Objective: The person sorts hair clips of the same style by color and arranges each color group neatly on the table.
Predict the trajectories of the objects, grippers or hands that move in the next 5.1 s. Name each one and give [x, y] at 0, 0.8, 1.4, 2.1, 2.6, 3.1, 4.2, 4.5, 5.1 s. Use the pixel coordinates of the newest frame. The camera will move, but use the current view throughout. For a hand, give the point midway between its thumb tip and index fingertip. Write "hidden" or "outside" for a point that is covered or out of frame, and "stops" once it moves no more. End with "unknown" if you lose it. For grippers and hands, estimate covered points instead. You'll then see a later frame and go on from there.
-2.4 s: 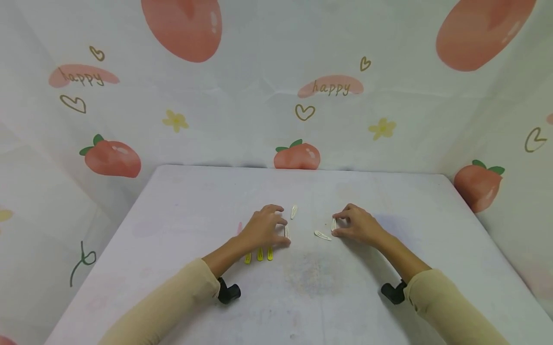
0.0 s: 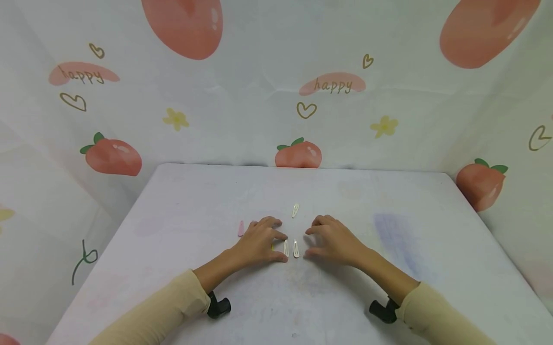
right hand: [304, 248] [326, 250] [323, 240] stops

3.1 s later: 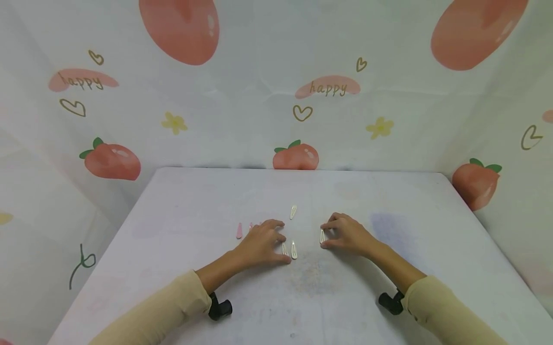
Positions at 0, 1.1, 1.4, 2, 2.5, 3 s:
left hand: [285, 254] [292, 211] [286, 216] [287, 217] [293, 214] unknown

